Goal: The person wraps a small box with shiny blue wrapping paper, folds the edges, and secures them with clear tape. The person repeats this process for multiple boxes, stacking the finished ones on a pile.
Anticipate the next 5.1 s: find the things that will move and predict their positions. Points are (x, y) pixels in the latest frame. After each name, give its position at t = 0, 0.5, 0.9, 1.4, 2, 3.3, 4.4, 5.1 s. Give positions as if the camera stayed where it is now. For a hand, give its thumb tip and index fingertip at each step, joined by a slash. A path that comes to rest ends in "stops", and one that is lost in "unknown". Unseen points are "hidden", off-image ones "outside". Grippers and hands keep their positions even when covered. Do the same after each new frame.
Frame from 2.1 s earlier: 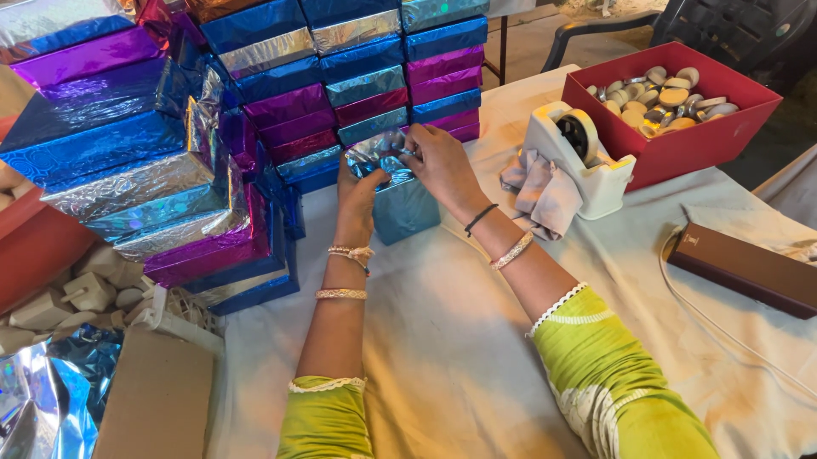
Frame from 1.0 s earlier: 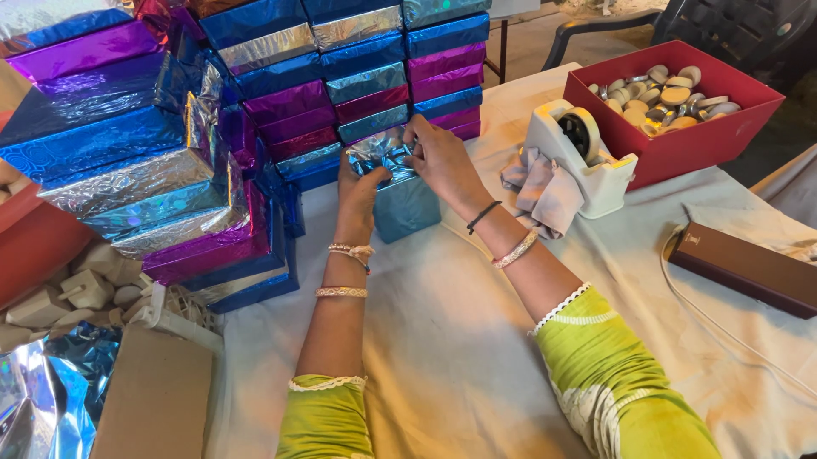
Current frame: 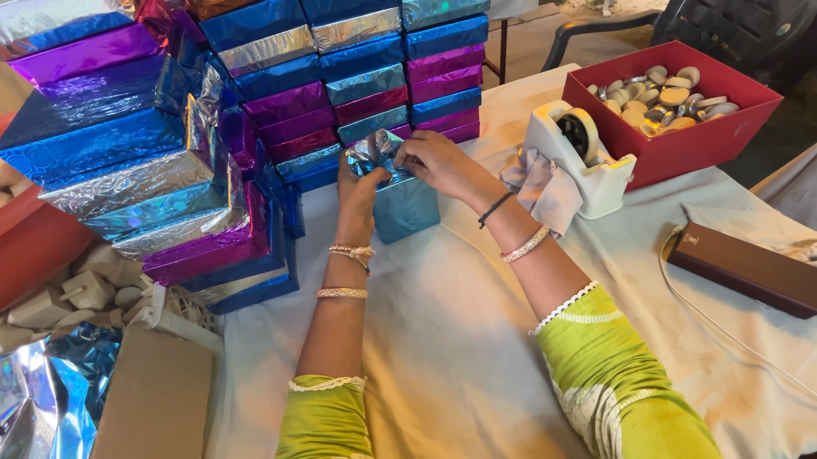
small box in shiny light-blue wrapping paper: (400, 194) (404, 194) (406, 194) (410, 195) stops
left hand: (385, 172)/(366, 145) (389, 173)/(373, 146) (393, 174)/(377, 146) (365, 156)/(359, 147) (369, 149)/(363, 131) (374, 166)/(363, 147) (387, 181)/(383, 179) (381, 180)/(357, 168)
right hand: (405, 168)/(400, 161) (412, 173)/(399, 167) (415, 176)/(402, 168) (418, 175)/(402, 171) (416, 176)/(401, 173) (421, 180)/(405, 174) stops

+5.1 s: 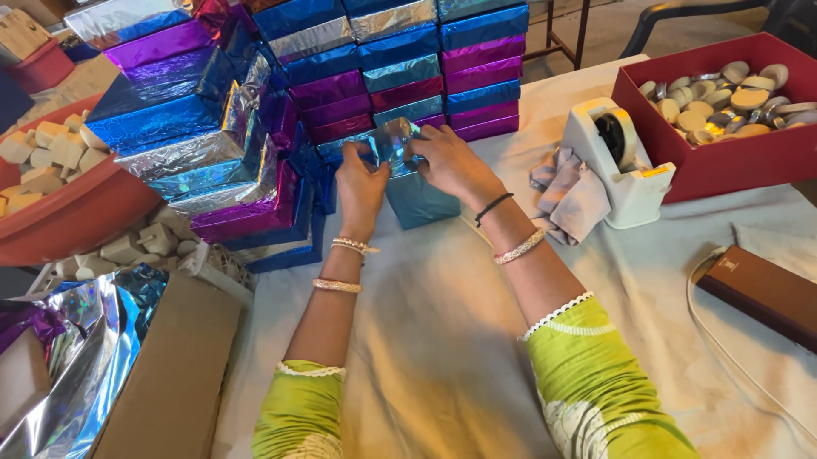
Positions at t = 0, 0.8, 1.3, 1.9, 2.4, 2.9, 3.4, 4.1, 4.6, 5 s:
left hand: (387, 163)/(365, 150) (383, 149)/(374, 118) (384, 160)/(365, 156) (385, 161)/(382, 159) (389, 160)/(385, 156) (389, 156)/(382, 156) (395, 158)/(391, 154) (401, 166)/(406, 158) (398, 172)/(406, 161) (377, 184)/(386, 174)
right hand: (424, 165)/(409, 158) (423, 169)/(396, 162) (422, 170)/(397, 163) (422, 169)/(395, 159) (422, 164)/(400, 152) (420, 166)/(400, 154) (418, 165)/(402, 152) (427, 151)/(406, 131) (433, 159)/(411, 155) (432, 160)/(406, 158)

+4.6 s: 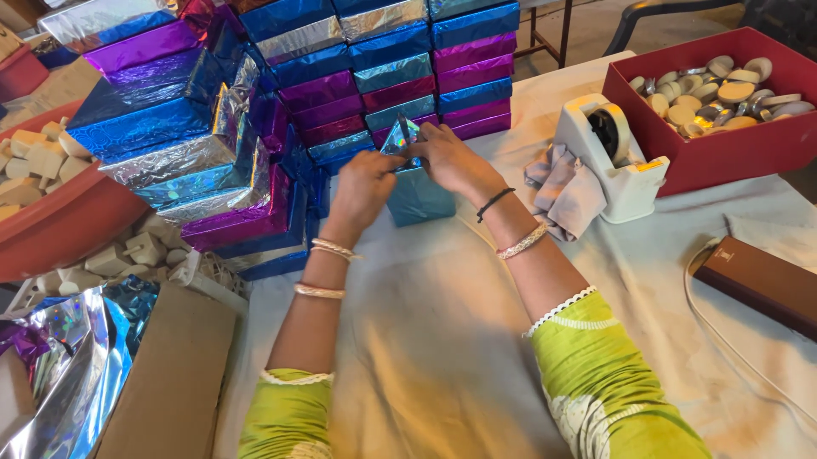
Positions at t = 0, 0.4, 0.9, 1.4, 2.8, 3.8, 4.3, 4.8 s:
left hand: (390, 175)/(398, 163) (369, 187)/(378, 176) (362, 157)/(389, 153) (375, 139)/(378, 142) (391, 150)/(386, 152) (385, 143)/(364, 108) (396, 145)/(381, 110) (399, 151)/(395, 134)
right hand: (425, 160)/(403, 156) (424, 161)/(398, 160) (422, 162)/(396, 159) (423, 166)/(396, 164) (421, 165)/(395, 162) (426, 139)/(422, 120) (419, 141)/(418, 122) (424, 135)/(418, 119)

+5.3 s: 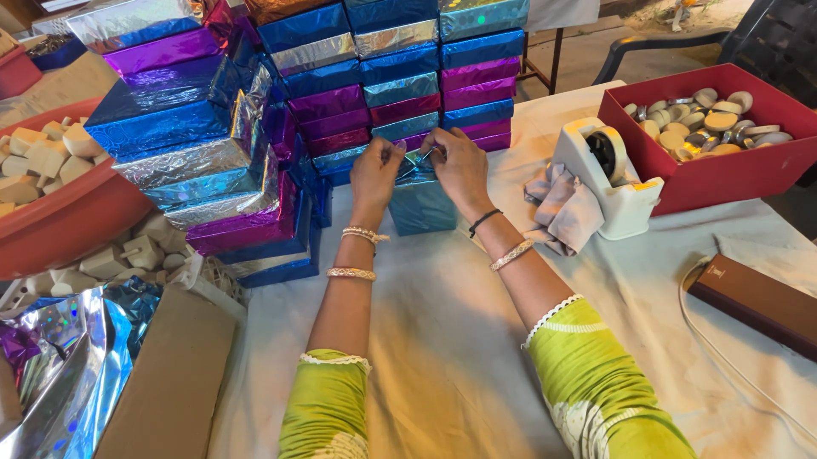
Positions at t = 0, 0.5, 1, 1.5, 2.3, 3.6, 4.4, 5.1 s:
left hand: (404, 145)/(394, 153) (409, 160)/(400, 154) (407, 157)/(402, 153) (404, 169)/(406, 163) (406, 182)/(407, 179) (400, 193)/(392, 165) (412, 196)/(402, 160) (387, 177)/(393, 166)
right hand: (433, 150)/(427, 147) (424, 147)/(430, 144) (427, 157)/(423, 149) (428, 161)/(430, 162) (435, 192)/(427, 174) (434, 186)/(431, 172) (434, 186)/(431, 173) (435, 189)/(431, 153)

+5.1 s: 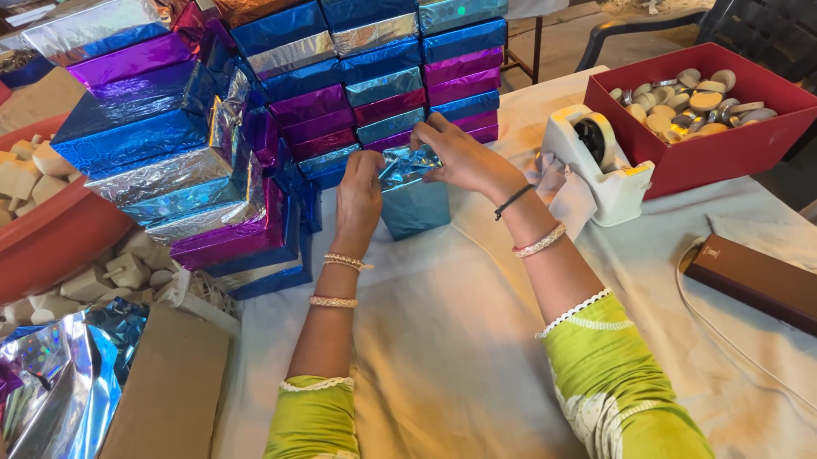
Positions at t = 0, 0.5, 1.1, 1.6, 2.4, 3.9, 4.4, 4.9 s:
left hand: (375, 175)/(380, 164) (380, 177)/(388, 161) (399, 181)/(399, 170) (402, 182)/(399, 170) (397, 174)/(364, 129) (408, 182)/(386, 140) (405, 198)/(408, 186) (405, 203)/(408, 183)
right hand: (424, 185)/(418, 148) (414, 179)/(410, 159) (411, 181)/(406, 168) (410, 183)/(406, 169) (404, 194)/(412, 166) (409, 176)/(417, 161) stops

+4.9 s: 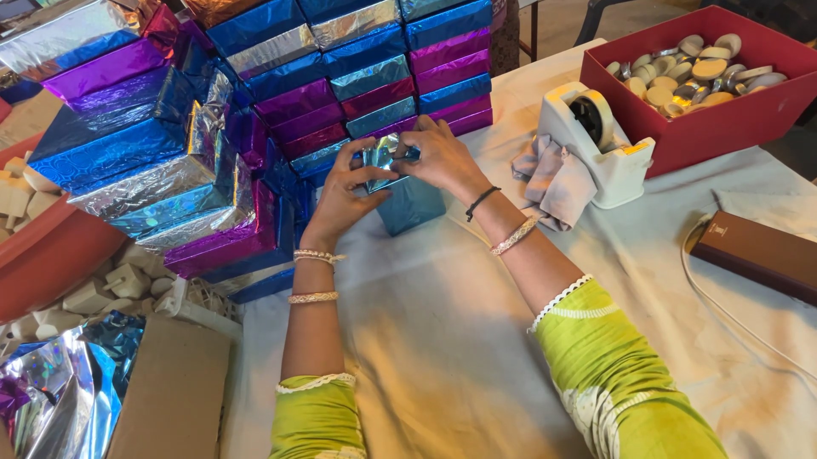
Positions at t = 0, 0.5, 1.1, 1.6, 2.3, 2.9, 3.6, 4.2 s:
small box in shiny light-blue wrapping paper: (403, 189) (401, 188) (397, 181) (390, 176) (388, 173) (396, 171) stops
strip of clear tape: hidden hidden hidden (616, 130) (628, 106) (653, 128) (665, 135) (664, 149)
left hand: (393, 198)/(394, 178) (391, 197)/(394, 176) (389, 193)/(392, 173) (384, 188)/(387, 170) (384, 185)/(387, 167) (389, 181)/(392, 164) stops
right hand: (396, 170)/(403, 154) (392, 145)/(394, 116) (497, 63)/(507, 57) (627, 126)/(639, 128) (636, 108)/(643, 111) (654, 138)/(654, 138) (657, 140)/(659, 141) (661, 149)/(668, 148)

